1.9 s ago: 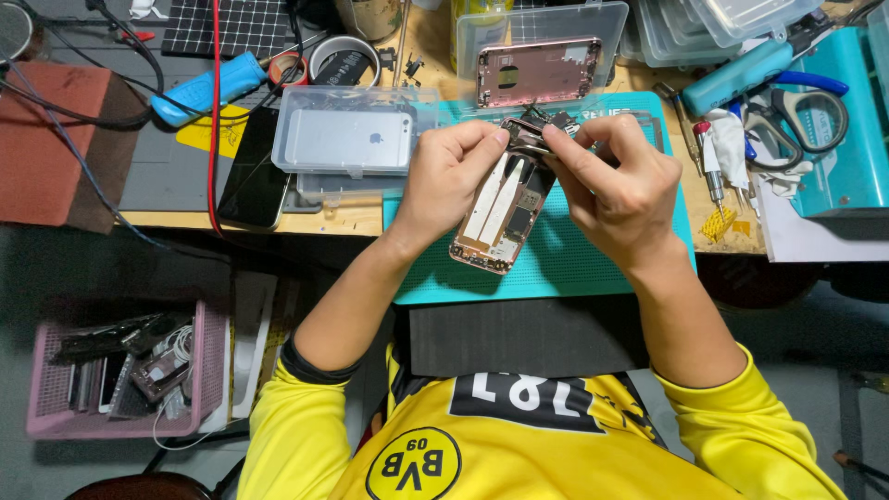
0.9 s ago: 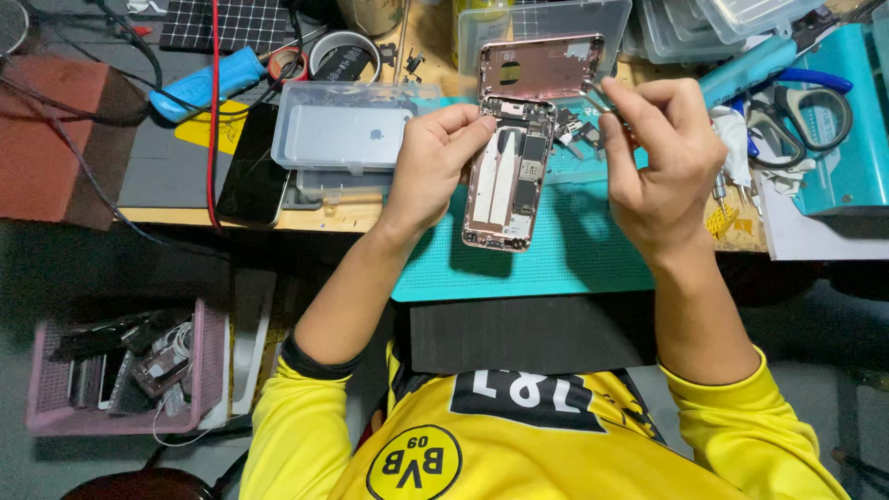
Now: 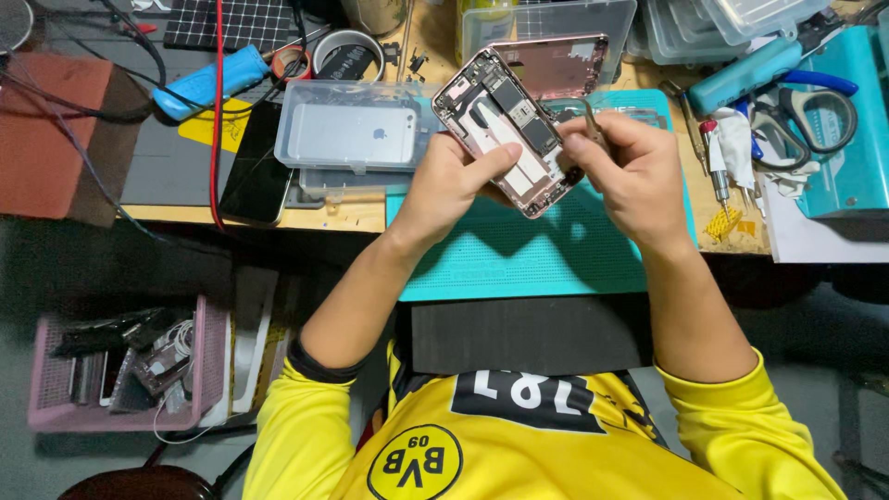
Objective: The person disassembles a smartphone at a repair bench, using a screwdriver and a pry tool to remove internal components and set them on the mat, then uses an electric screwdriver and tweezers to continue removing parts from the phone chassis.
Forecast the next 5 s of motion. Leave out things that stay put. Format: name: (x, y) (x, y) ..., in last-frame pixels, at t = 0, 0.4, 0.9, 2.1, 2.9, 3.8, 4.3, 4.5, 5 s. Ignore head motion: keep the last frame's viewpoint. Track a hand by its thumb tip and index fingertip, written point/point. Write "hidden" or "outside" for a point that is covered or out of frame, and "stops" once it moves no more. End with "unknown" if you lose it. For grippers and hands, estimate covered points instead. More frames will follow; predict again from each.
rose gold phone chassis with white adhesive strips: (507, 132) (497, 132) (501, 126) (500, 138) (507, 123) (518, 121) (511, 115) (499, 113) (479, 105)
curved metal tweezers: (594, 128) (592, 117) (596, 146) (579, 144) (628, 103) (577, 156) (534, 139) (513, 129) (540, 99)
phone logic board: (521, 111) (514, 116) (520, 113) (520, 131) (520, 106) (532, 99) (514, 86) (498, 83) (483, 79)
left hand: (513, 150)/(525, 145) (501, 130)/(511, 125) (509, 131)/(515, 120) (506, 144)/(514, 131) (506, 111)/(520, 110) (496, 120)/(532, 134) (496, 127)/(531, 133) (486, 136)/(519, 135) (454, 118)/(490, 119)
right hand: (572, 140)/(564, 131) (593, 132)/(590, 94) (587, 149)/(589, 125) (589, 153)/(588, 135) (631, 116)/(627, 106) (574, 162)/(576, 135) (529, 146)/(528, 128) (514, 139)/(515, 125) (524, 109)/(524, 105)

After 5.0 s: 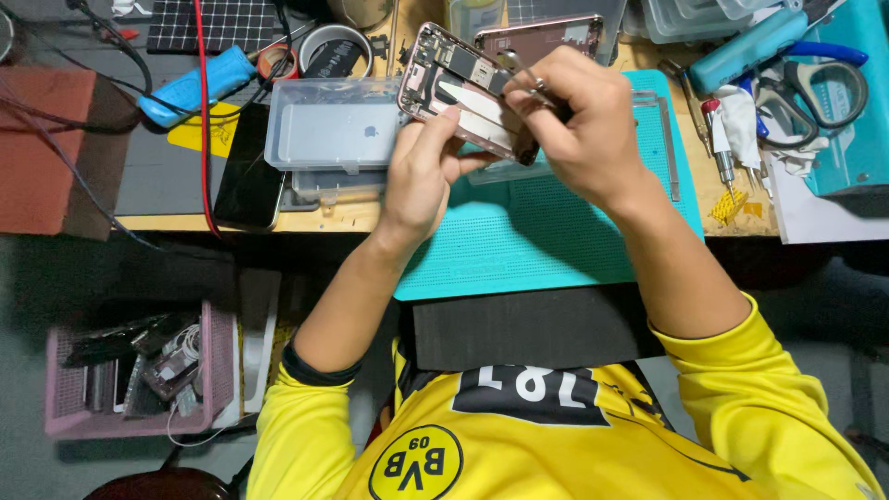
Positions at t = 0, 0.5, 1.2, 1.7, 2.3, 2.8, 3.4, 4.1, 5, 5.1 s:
rose gold phone chassis with white adhesive strips: (472, 94) (510, 107) (505, 55) (519, 61) (456, 46) (487, 67) (502, 92) (490, 110) (492, 118) (492, 118)
curved metal tweezers: (535, 86) (671, 43) (569, 99) (528, 98) (594, 86) (572, 87) (533, 101) (566, 78) (556, 102) (557, 102)
phone logic board: (475, 68) (491, 50) (514, 25) (525, 28) (452, 20) (492, 42) (511, 66) (494, 83) (499, 92) (500, 92)
left hand: (448, 109)/(485, 109) (487, 121)/(515, 76) (492, 72)/(518, 73) (509, 84)/(527, 91) (442, 64)/(473, 59) (483, 90)/(503, 80) (503, 114)/(518, 99) (485, 103)/(494, 69) (498, 109)/(503, 76) (497, 110)/(503, 78)
right hand: (519, 97)/(519, 93) (637, 58)/(631, 63) (556, 102)/(557, 91) (530, 112)/(536, 89) (589, 96)/(598, 97) (559, 96)/(564, 70) (544, 115)/(556, 81) (568, 91)/(568, 66) (571, 111)/(573, 100) (570, 111)/(572, 100)

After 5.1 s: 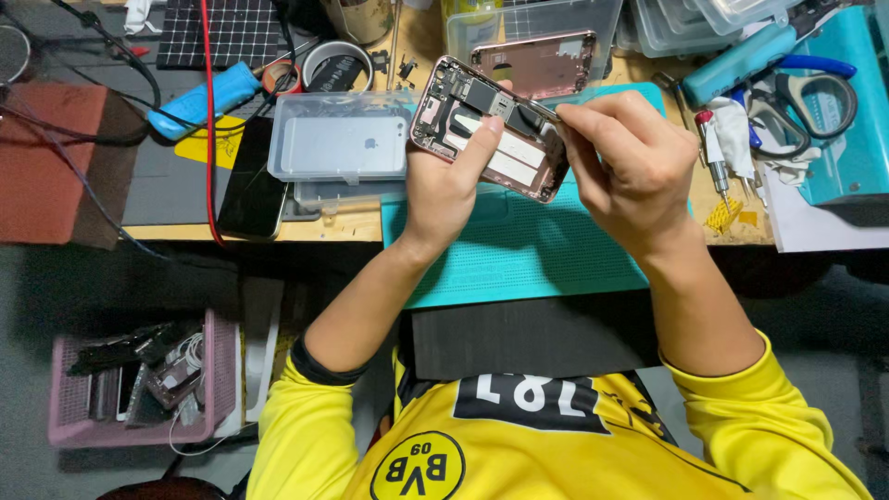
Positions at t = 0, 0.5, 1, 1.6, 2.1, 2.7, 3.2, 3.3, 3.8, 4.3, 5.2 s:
curved metal tweezers: (553, 114) (553, 115) (553, 115) (542, 114) (546, 116) (542, 109) (541, 114) (541, 114) (538, 115) (528, 125) (553, 118)
left hand: (495, 122)/(500, 91) (496, 123)/(501, 92) (497, 124)/(502, 94) (498, 122)/(497, 112) (492, 118)/(496, 93) (485, 117)/(486, 86) (490, 125)/(491, 93) (491, 125)/(492, 93) (491, 127)/(493, 97) (484, 130)/(484, 123) (486, 126)/(484, 117)
right hand: (566, 122)/(567, 112) (569, 125)/(570, 112) (566, 126)/(567, 112) (562, 129)/(557, 111) (558, 125)/(559, 112) (564, 124)/(556, 104) (564, 127)/(555, 110) (563, 128)/(553, 112) (561, 129)/(551, 114) (561, 145)/(540, 126) (564, 124)/(568, 110)

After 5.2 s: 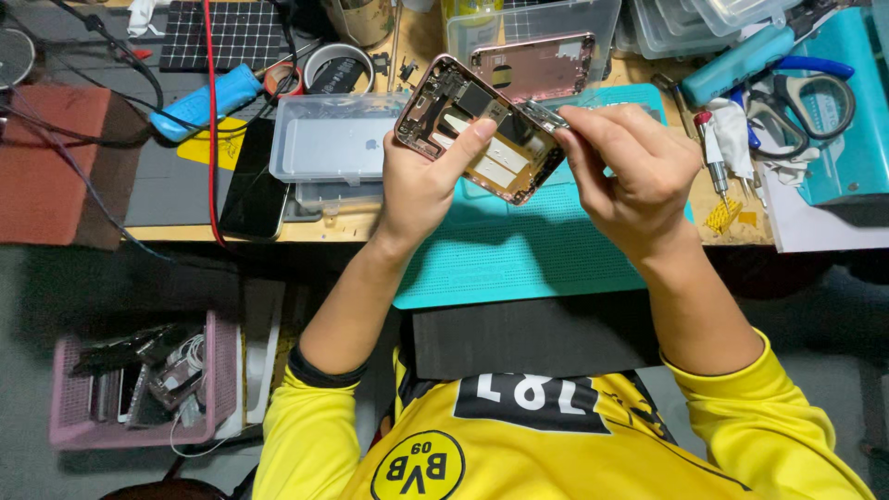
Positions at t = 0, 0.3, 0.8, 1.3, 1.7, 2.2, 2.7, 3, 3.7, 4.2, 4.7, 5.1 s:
rose gold phone chassis with white adhesive strips: (479, 129) (487, 130) (477, 114) (376, 106) (400, 109) (478, 106) (481, 115) (482, 115) (491, 117) (397, 81) (390, 99) (459, 110)
curved metal tweezers: (553, 119) (550, 117) (663, 67) (589, 94) (539, 111) (531, 124) (542, 123) (540, 114) (575, 98) (635, 88) (565, 130) (591, 126)
phone logic board: (493, 111) (501, 111) (488, 90) (370, 80) (396, 84) (479, 83) (489, 92) (495, 86) (530, 59) (595, 58) (545, 118) (555, 121)
small metal SIM tray: (532, 110) (535, 109) (636, 48) (478, 145) (478, 145) (478, 145) (478, 145) (478, 145) (478, 145) (478, 145) (478, 145) hidden
left hand: (486, 127)/(484, 118) (494, 126)/(494, 119) (482, 102)/(479, 89) (365, 96)/(363, 82) (389, 98)/(393, 87) (476, 117)/(487, 102) (477, 124)/(465, 66) (480, 124)/(469, 68) (480, 120)/(486, 107) (402, 102)/(372, 44) (373, 106)/(391, 90) (442, 115)/(449, 85)
right hand: (564, 125)/(568, 111) (565, 126)/(570, 114) (679, 94)/(673, 91) (528, 155)/(535, 153) (537, 110)/(548, 108) (552, 141)/(555, 121) (556, 142)/(551, 122) (563, 140)/(559, 121) (595, 117)/(600, 108) (662, 112)/(660, 105) (587, 140)/(577, 130) (600, 125)/(599, 121)

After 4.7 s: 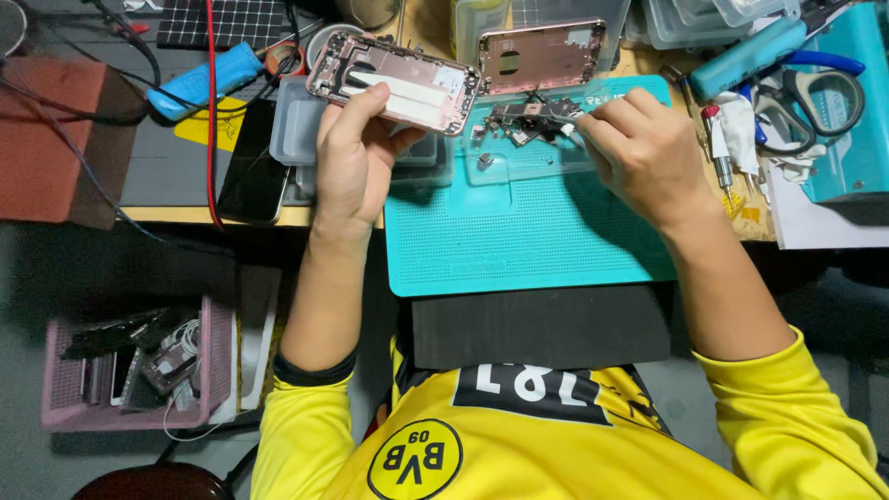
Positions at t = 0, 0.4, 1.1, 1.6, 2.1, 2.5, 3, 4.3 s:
rose gold phone chassis with white adhesive strips: (393, 83) (463, 98) (528, 121) (525, 137) (510, 130) (527, 135) (525, 144) (524, 168)
curved metal tweezers: (569, 121) (597, 119) (644, 71) (650, 62) (672, 126) (691, 140) stops
slim bronze screwdriver: (628, 170) (628, 170) (628, 170) (628, 170) (628, 170) (639, 151) (688, 122) (630, 119)
left hand: (376, 90)/(394, 75) (446, 101)/(454, 71) (517, 118)/(525, 102) (509, 115)/(531, 88) (506, 117)/(514, 86) (519, 131)/(525, 95) (518, 135)/(529, 91) (510, 120)/(531, 110)
right hand: (591, 133)/(582, 122) (605, 117)/(604, 113) (583, 95)/(578, 83) (596, 100)/(587, 125) (644, 144)/(656, 145) (588, 190)/(619, 160) (647, 128)/(675, 114) (578, 129)/(585, 115)

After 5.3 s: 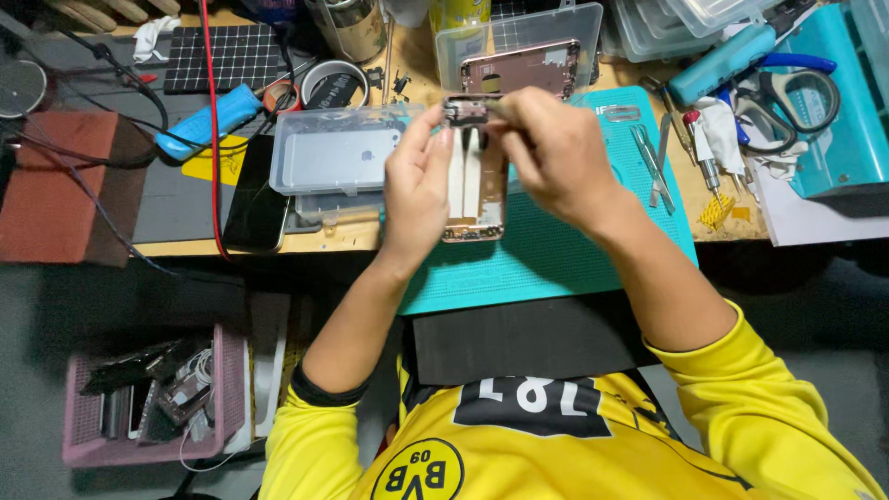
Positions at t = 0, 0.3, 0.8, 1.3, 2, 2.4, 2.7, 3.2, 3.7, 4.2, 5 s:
rose gold phone chassis with white adhesive strips: (474, 169) (410, 140) (486, 175) (489, 189) (487, 192) (484, 189) (484, 190) (488, 186) (486, 183) (485, 185) (500, 179)
slim bronze screwdriver: (503, 108) (536, 120) (541, 134) (520, 145) (515, 147) (516, 145) (515, 145) (525, 145) (522, 141) (541, 142) (566, 142)
left hand: (446, 139)/(457, 108) (375, 106)/(383, 80) (471, 125)/(482, 107) (480, 137)/(490, 124) (479, 143)/(493, 125) (477, 139)/(490, 122) (477, 140)/(490, 122) (480, 138)/(492, 109) (479, 134)/(489, 107) (477, 137)/(488, 107) (488, 132)/(499, 101)
right hand: (507, 131)/(503, 118) (530, 136)/(548, 128) (530, 138)/(539, 122) (526, 153)/(531, 136) (520, 154)/(528, 137) (522, 151)/(530, 136) (522, 152)/(530, 133) (518, 149)/(533, 142) (514, 144)/(527, 132) (519, 138)/(530, 121) (529, 137)/(537, 106)

